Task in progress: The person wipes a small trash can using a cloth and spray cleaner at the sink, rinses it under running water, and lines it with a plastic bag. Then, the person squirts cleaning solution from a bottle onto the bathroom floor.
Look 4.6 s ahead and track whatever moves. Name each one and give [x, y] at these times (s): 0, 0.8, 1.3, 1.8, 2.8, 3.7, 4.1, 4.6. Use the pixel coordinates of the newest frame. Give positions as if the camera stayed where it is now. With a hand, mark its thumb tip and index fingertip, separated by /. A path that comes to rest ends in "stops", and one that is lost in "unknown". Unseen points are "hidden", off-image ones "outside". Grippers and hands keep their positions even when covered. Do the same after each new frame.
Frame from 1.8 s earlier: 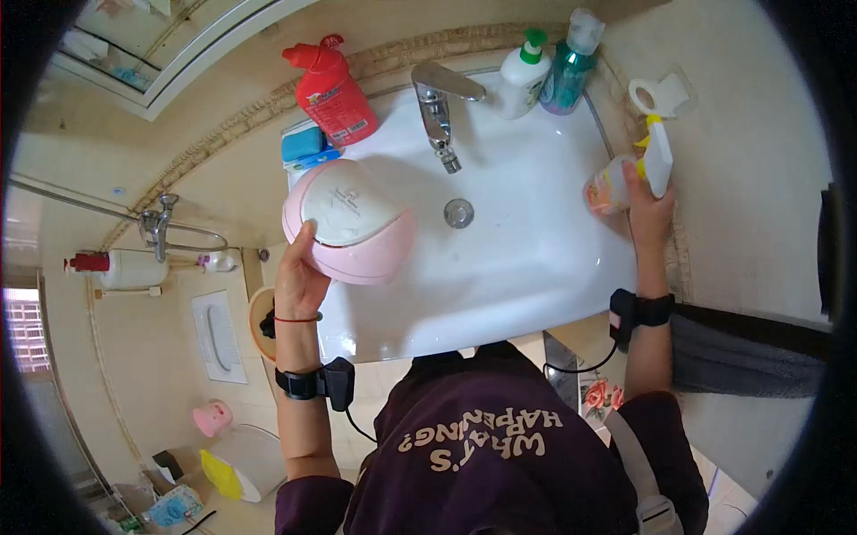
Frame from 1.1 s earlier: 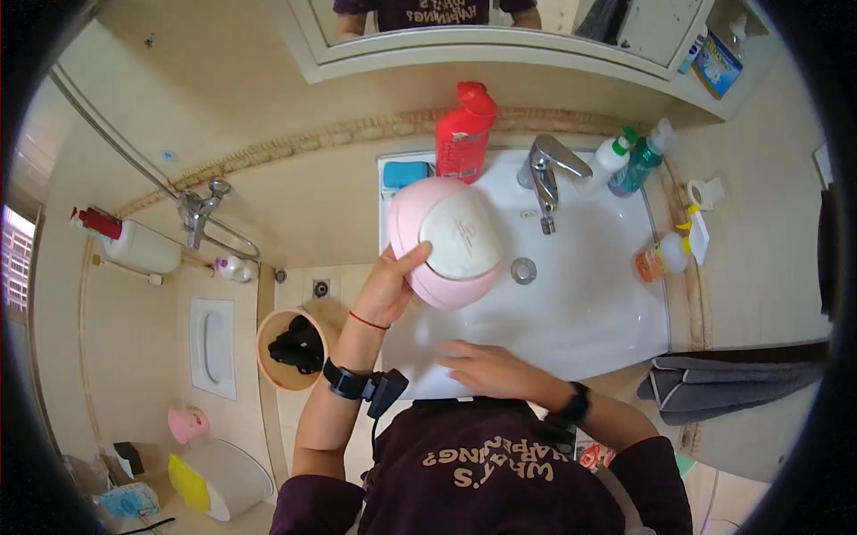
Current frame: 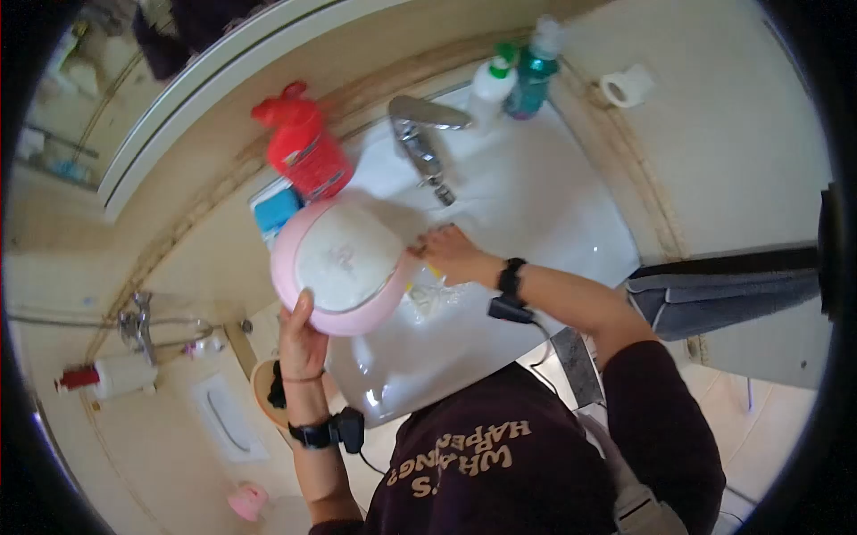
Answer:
pink and white trash can lid: [343, 265] [356, 269] [359, 261] [346, 279] [347, 307] [404, 284] [413, 298] [393, 302]
spray bottle with white and yellow trigger: [426, 278] [646, 222] [650, 235] [643, 234] stops
small white cloth: [387, 333] [434, 300] [434, 300] hidden hidden [375, 309] [409, 236] [369, 275]
left hand: [304, 296]/[305, 270] [313, 301]/[316, 274] [331, 290]/[324, 263] [333, 307]/[325, 279] [366, 334]/[358, 309] [406, 358]/[403, 334] [413, 350]/[407, 323] [404, 321]/[399, 295]
right hand: [433, 265]/[416, 248] [616, 239]/[656, 212] [617, 257]/[664, 253] [424, 313]/[415, 303] [346, 280]/[332, 263] [388, 338]/[375, 324] [410, 235]/[413, 229] [380, 294]/[373, 284]

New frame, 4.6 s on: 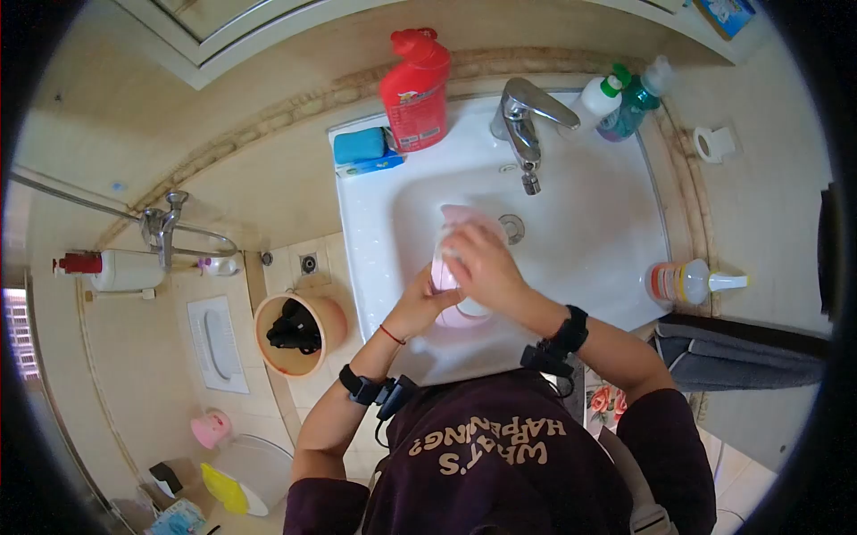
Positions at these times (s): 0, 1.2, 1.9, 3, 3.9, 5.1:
pink and white trash can lid: [458, 270] [454, 260] [462, 232] [463, 242] [470, 263] [459, 267]
small white cloth: [443, 237] [458, 315] [461, 267] [514, 277] [496, 248] [452, 229]
left hand: [464, 291]/[465, 265] [421, 244]/[441, 243] [449, 250]/[464, 255] [407, 250]/[425, 243] [448, 259]/[449, 253] [445, 265]/[445, 253]
right hand: [452, 258]/[450, 246] [466, 328]/[459, 316] [470, 287]/[468, 272] [515, 283]/[516, 267] [502, 255]/[502, 241] [465, 234]/[461, 229]

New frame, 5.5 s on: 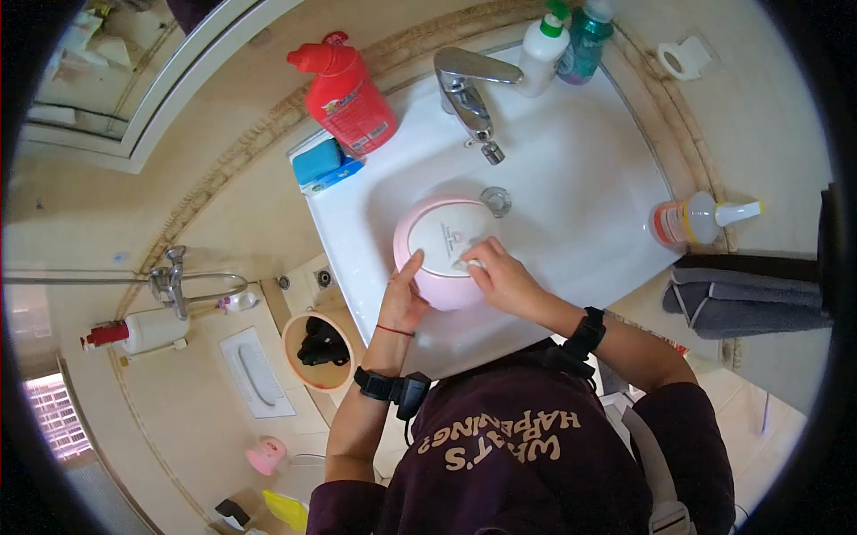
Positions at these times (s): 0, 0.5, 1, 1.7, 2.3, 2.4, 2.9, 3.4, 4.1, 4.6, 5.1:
pink and white trash can lid: [446, 251] [451, 250] [451, 250] [450, 251] [461, 252] [457, 264] [450, 270] [453, 257] [465, 218] [432, 244] [451, 221]
small white cloth: [470, 262] [496, 236] [512, 219] [421, 235] [457, 190] [437, 229] hidden hidden [579, 188] [570, 168] [560, 149]
left hand: [419, 256]/[428, 246] [418, 255]/[428, 247] [418, 257]/[424, 245] [433, 259]/[432, 244] [458, 269]/[454, 251] [460, 270]/[456, 253] [412, 280]/[413, 257] [381, 247]/[405, 236] [427, 220]/[437, 209] [410, 253]/[404, 234] [428, 231]/[425, 215]
right hand: [476, 270]/[469, 258] [496, 232]/[490, 233] [513, 215]/[515, 209] [438, 237]/[428, 221] [457, 193]/[460, 183] [446, 231]/[448, 219] [475, 214]/[466, 223] [504, 195]/[482, 207] [579, 182]/[567, 182] [520, 219]/[508, 211] [561, 170]/[560, 158]

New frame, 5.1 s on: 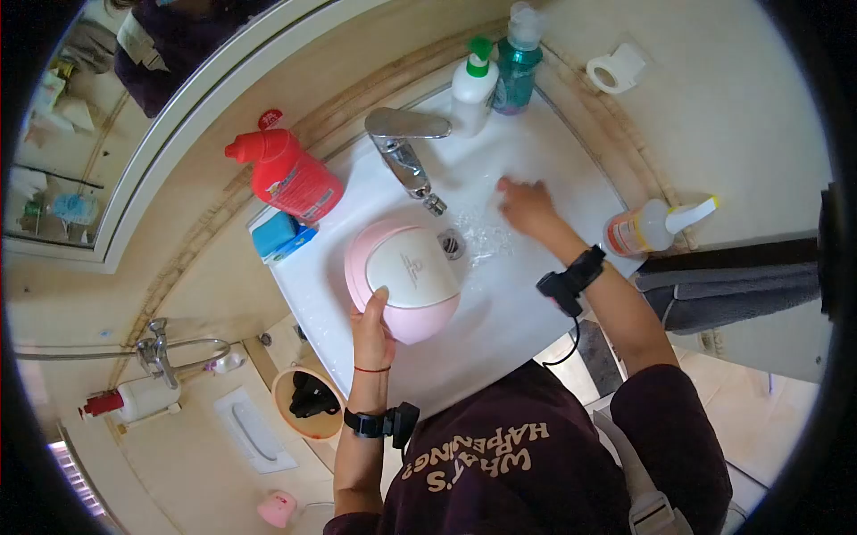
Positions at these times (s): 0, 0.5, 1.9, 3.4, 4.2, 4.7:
pink and white trash can lid: [403, 278] [413, 278] [386, 319] [394, 302] [395, 293] [398, 304]
spray bottle with white and yellow trigger: [649, 226] [649, 226] [485, 331] [534, 298] [556, 295] [636, 211]
small white cloth: [503, 185] [554, 139] stops
left hand: [382, 291]/[378, 275] [375, 287]/[386, 272] [378, 334]/[376, 312] [346, 339]/[360, 301] [369, 313]/[374, 296] [366, 317]/[376, 300]
right hand: [507, 205]/[505, 193] [572, 235]/[573, 217] [425, 338]/[431, 325] [481, 296]/[481, 285] [507, 299]/[505, 283] [642, 197]/[666, 173]

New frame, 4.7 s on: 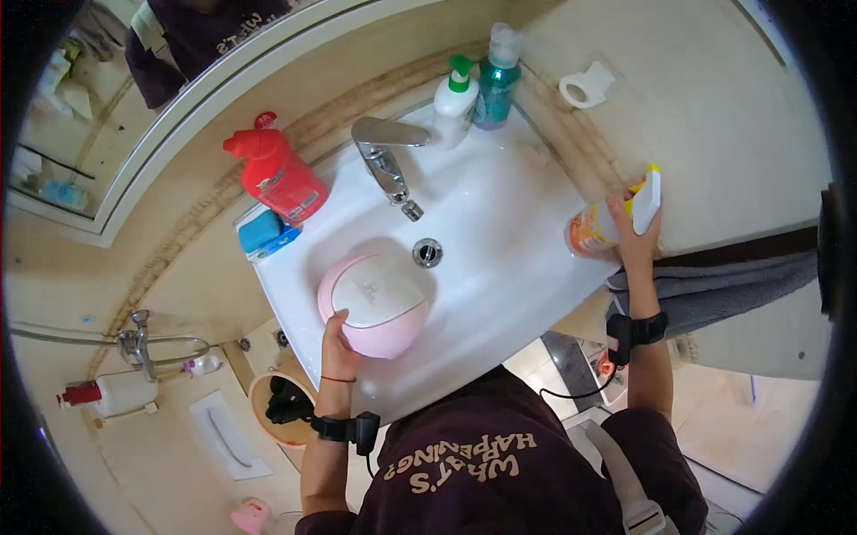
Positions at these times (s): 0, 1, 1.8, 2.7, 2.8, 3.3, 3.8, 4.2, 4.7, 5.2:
small white cloth: [528, 151] [528, 151] [518, 151] [415, 267] [397, 262] [357, 316] [369, 278] [387, 284] [409, 291] [420, 271]
right hand: [609, 203]/[633, 182] [617, 222]/[668, 214] [519, 157]/[520, 146] [412, 269]/[414, 272] [397, 264]/[401, 261] [378, 327]/[362, 311] [375, 279]/[376, 266] [420, 275]/[422, 278] [414, 303]/[410, 293] [425, 270]/[423, 265]

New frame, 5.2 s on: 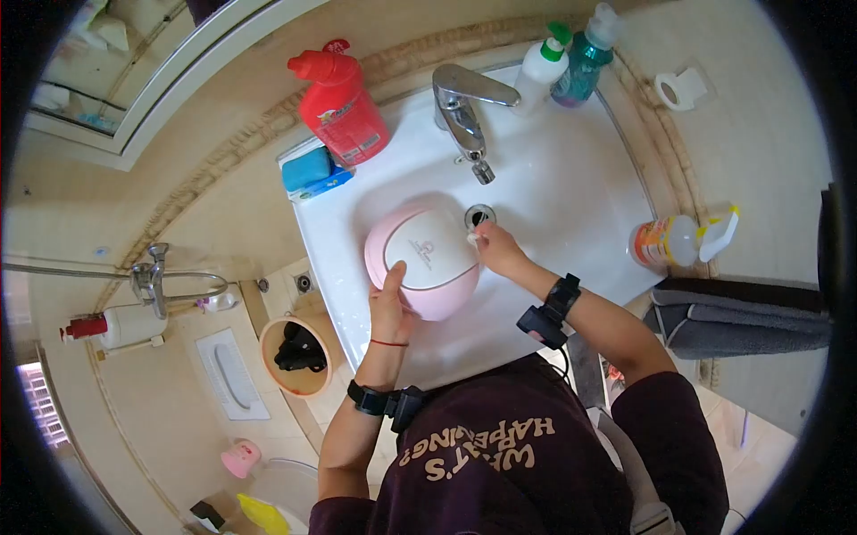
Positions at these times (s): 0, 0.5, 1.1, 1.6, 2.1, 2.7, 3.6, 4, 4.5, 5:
pink and white trash can lid: [422, 261] [435, 253] [446, 244] [448, 249] [444, 246] [446, 250] [439, 249] [438, 245] [446, 237] [446, 240]
small white cloth: [473, 238] [463, 269] [446, 267] [504, 233] [443, 260] [486, 252] [472, 267] [497, 245] [430, 260] [500, 237]
left hand: [401, 265]/[395, 251] [412, 252]/[415, 247] [411, 243]/[420, 239] [406, 245]/[413, 240] [401, 253]/[408, 241] [413, 251]/[421, 245] [408, 258]/[411, 251] [406, 254]/[403, 246] [412, 239]/[425, 235] [412, 238]/[419, 230]
right hand: [480, 238]/[478, 232] [472, 276]/[466, 266] [463, 279]/[458, 267] [504, 236]/[500, 237] [457, 270]/[452, 256] [491, 260]/[491, 249] [476, 273]/[476, 263] [498, 254]/[500, 247] [448, 282]/[438, 270] [502, 242]/[504, 236]

